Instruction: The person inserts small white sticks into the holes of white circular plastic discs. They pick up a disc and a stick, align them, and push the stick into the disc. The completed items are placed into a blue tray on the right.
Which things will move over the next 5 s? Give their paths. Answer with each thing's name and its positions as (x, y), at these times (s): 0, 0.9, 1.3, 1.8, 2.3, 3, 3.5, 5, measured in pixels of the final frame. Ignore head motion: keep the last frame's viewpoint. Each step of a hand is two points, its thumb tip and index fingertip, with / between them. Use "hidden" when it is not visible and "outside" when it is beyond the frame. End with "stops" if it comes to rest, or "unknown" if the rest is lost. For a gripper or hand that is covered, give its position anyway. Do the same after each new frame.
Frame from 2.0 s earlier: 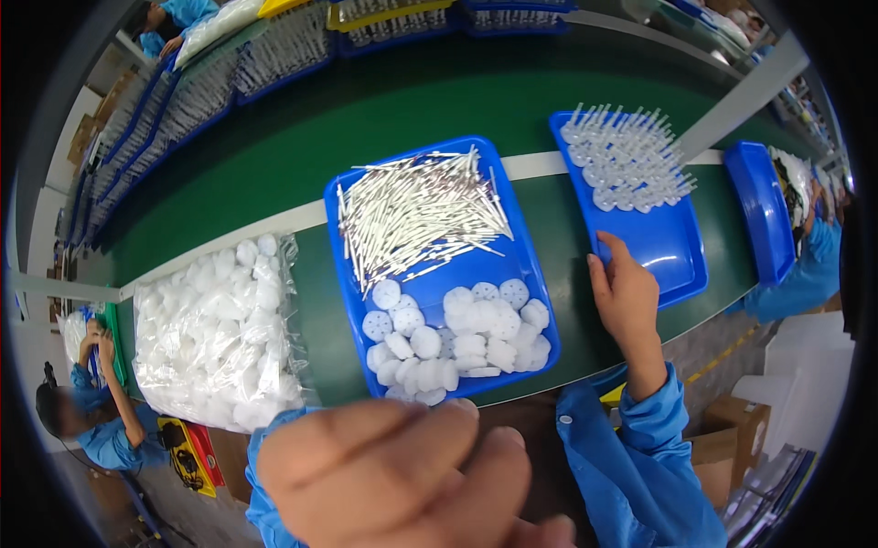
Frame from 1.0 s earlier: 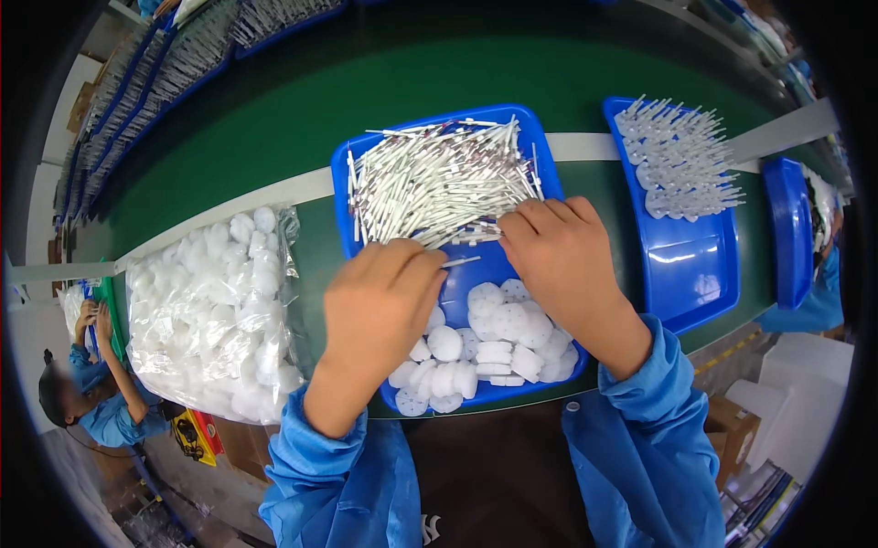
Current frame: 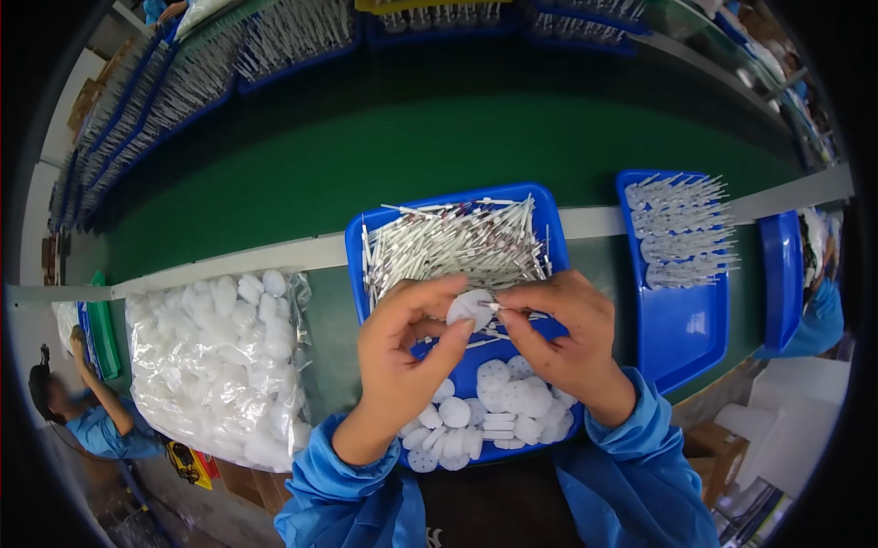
white perforated plastic disc: (471, 310) (450, 304) (463, 306) (468, 315) (465, 322) (480, 326) (491, 332) (448, 306)
thin white stick: (491, 307) (482, 308) (489, 308) (481, 304) hidden hidden hidden (482, 331)
left hand: (467, 322)/(464, 278) (451, 315)/(456, 284) (453, 318)/(466, 284) (458, 331)/(470, 289) (479, 339)/(475, 293) (481, 347)/(486, 297) (489, 354)/(488, 307) (452, 322)/(452, 284)
right hand: (499, 317)/(500, 300) (492, 327)/(490, 309) (495, 323)/(498, 307) (484, 316)/(493, 306) (488, 332)/(487, 295) (488, 341)/(490, 302) (503, 339)/(507, 313) (493, 332)/(493, 313)

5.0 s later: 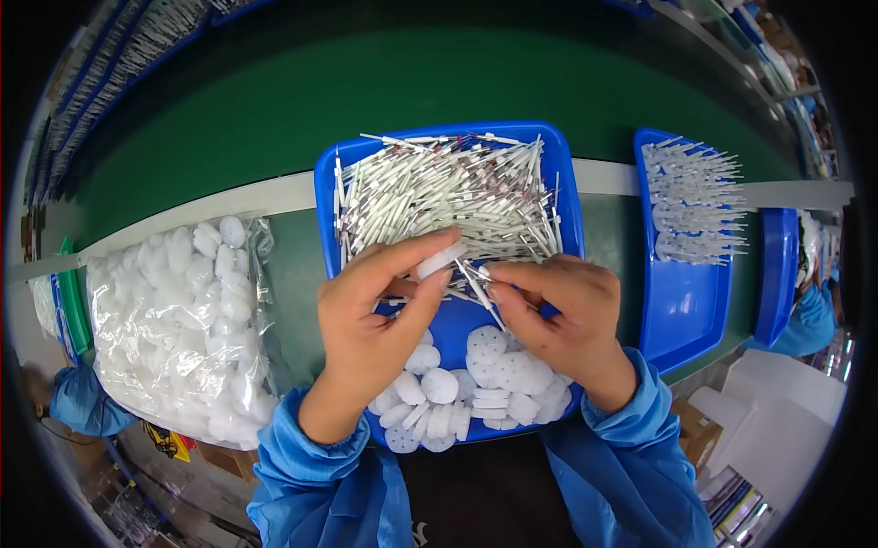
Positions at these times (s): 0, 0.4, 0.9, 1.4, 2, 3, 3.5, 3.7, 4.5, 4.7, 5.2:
white perforated plastic disc: (440, 260) (466, 272) (457, 274) (473, 291) (493, 289) (412, 276) (445, 263) (444, 257) (455, 280) (463, 271) (476, 290)
thin white stick: (479, 293) hidden hidden hidden hidden (443, 325) (466, 315) (466, 307) hidden hidden hidden
thin white stick: (486, 275) (483, 273) (480, 264) hidden hidden (452, 320) (483, 310) (483, 296) hidden hidden hidden
thin white stick: hidden hidden hidden hidden hidden hidden (504, 287) (495, 279) (474, 269) (504, 273) hidden
left hand: (441, 280)/(445, 234) (445, 283)/(466, 245) (462, 299)/(456, 247) (473, 311)/(474, 263) (472, 315)/(482, 275) (413, 284)/(420, 241) (446, 280)/(446, 230) (442, 276)/(452, 232) (451, 300)/(457, 250) (466, 301)/(459, 246) (470, 315)/(479, 260)
right hand: (490, 294)/(493, 271) (482, 288)/(497, 274) (483, 282)/(493, 263) (493, 303)/(487, 254) (483, 310)/(489, 263) (527, 307)/(522, 295) (500, 296)/(495, 275) (501, 295)/(497, 274) (479, 283)/(486, 270) (491, 286)/(496, 252) (490, 316)/(484, 268)

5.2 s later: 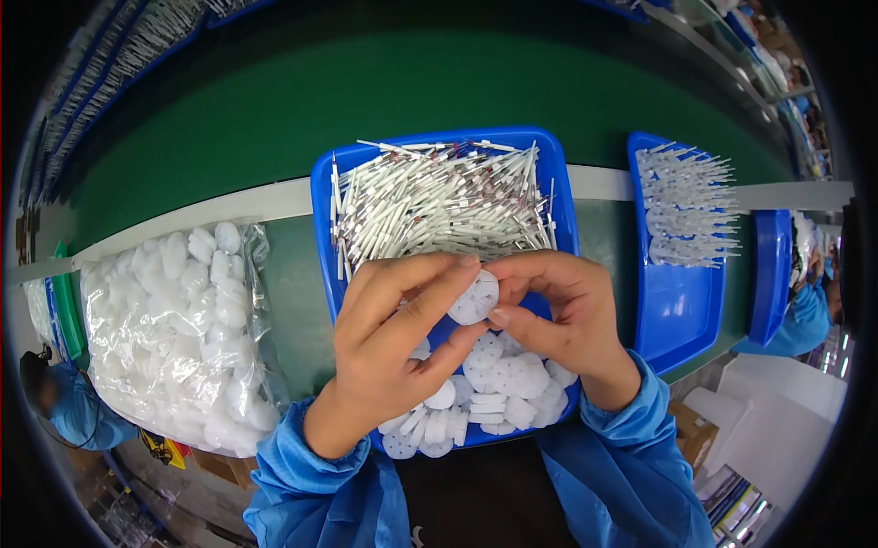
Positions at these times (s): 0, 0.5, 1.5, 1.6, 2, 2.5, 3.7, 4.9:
white perforated plastic disc: (472, 296) (478, 300) (460, 288) (458, 287) (451, 282) (455, 281) (478, 305) (425, 288)
thin white stick: hidden hidden hidden hidden (505, 306) (484, 291) hidden (457, 316)
left hand: (466, 320)/(475, 266) (472, 326)/(477, 271) (458, 272)/(462, 237) (454, 281)/(466, 239) (442, 297)/(454, 257) (443, 298)/(460, 254) (469, 331)/(482, 280) (409, 296)/(445, 247)
right hand: (487, 322)/(480, 273) (493, 315)/(491, 273) (530, 290)/(530, 277) (535, 302)/(539, 288) (491, 312)/(493, 293) (484, 309)/(491, 286) (498, 315)/(495, 275) (531, 288)/(530, 278)

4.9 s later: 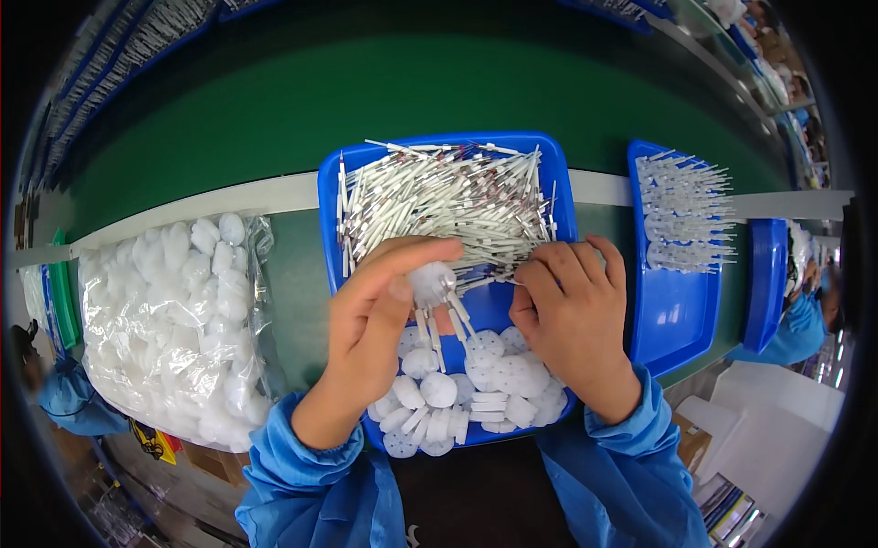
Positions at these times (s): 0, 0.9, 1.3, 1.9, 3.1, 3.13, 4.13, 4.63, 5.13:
white perforated plastic disc: (429, 284) (446, 272) (464, 279) (465, 283) (489, 323) (492, 321) (443, 279) (431, 259) (484, 308)
left hand: (414, 291)/(451, 245) (434, 299)/(449, 253) (441, 300)/(465, 258) (460, 310)/(460, 260) (480, 343)/(495, 296) (483, 348)/(496, 298) (412, 297)/(435, 245) (412, 288)/(423, 239) (447, 318)/(473, 287)
right hand: (531, 288)/(531, 278) (501, 305)/(489, 281) (484, 307)/(490, 286) (487, 297)/(496, 279) (502, 309)/(501, 285) (504, 306)/(504, 286) (494, 316)/(490, 279) (507, 305)/(489, 276) (511, 325)/(512, 313)

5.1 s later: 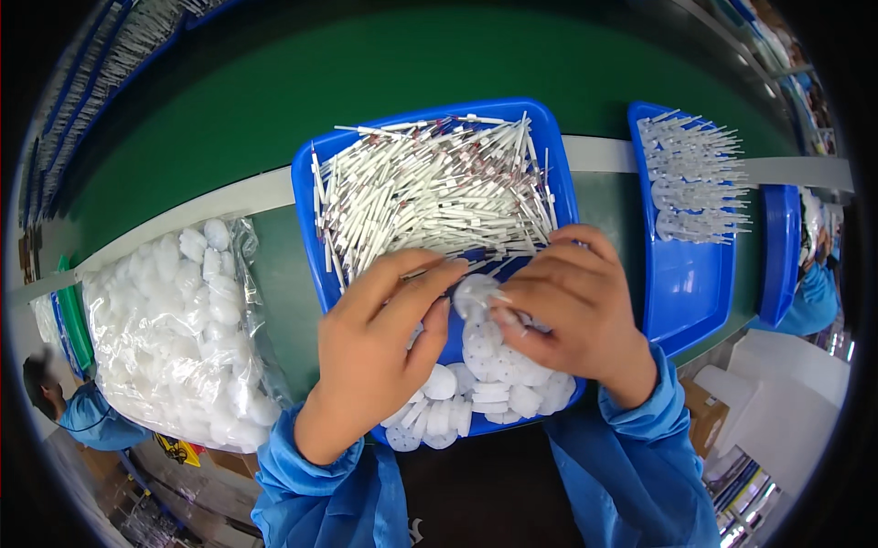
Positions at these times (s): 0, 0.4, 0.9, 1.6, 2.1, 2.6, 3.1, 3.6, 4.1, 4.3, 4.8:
white perforated plastic disc: (476, 296) (489, 295) (518, 295) (723, 248) stops
white perforated plastic disc: hidden hidden hidden hidden hidden hidden (447, 328) (436, 274) (435, 273) (449, 273) (451, 281)
thin white stick: hidden hidden hidden hidden hidden hidden (553, 295) (478, 285) (497, 286) (480, 267) (481, 297)
left hand: (440, 306)/(464, 273) (460, 309)/(479, 278) (434, 307)/(454, 273) (390, 307)/(403, 292) (403, 315)/(414, 299) (397, 321)/(417, 297) (402, 330)/(442, 333) (439, 295)/(424, 233) (441, 293)/(442, 248) (444, 292)/(450, 246) (436, 293)/(430, 304)
right hand: (510, 310)/(509, 298) (520, 296)/(519, 288) (547, 305)/(553, 298) (708, 261)/(710, 258) (645, 288)/(655, 270) (535, 251)/(542, 246) (545, 316)/(556, 296) (488, 299)/(484, 279) (479, 287)/(488, 271) (485, 284)/(497, 273) (487, 296)/(490, 252)

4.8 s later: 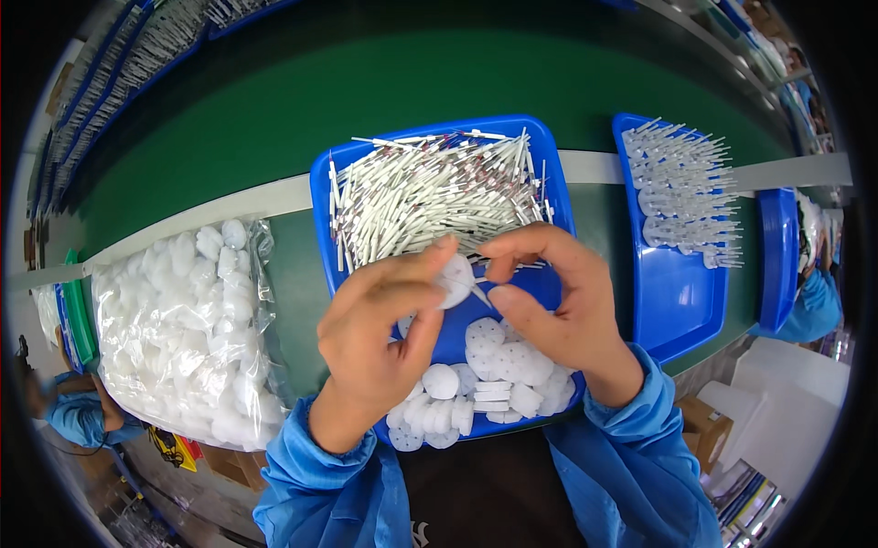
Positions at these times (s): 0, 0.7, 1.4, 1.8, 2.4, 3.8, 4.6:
white perforated plastic disc: (453, 279) (480, 298) (411, 280) (428, 277) (438, 279) (469, 297) (479, 299)
thin white stick: (480, 295) (464, 303) (446, 312) (460, 316) (466, 302) hidden hidden
thin white stick: hidden hidden hidden (485, 289) (466, 277) hidden hidden
left hand: (439, 291)/(432, 299) (464, 316)/(459, 313) (411, 289)/(395, 268) (435, 288)/(431, 252) (429, 287)/(440, 249) (462, 322)/(458, 282) (471, 320)/(468, 288)
right hand: (485, 293)/(488, 251) (488, 315)/(483, 268) (499, 293)/(494, 285) (483, 293)/(482, 285) (470, 294)/(475, 276) (485, 313)/(483, 269) (495, 326)/(491, 275)

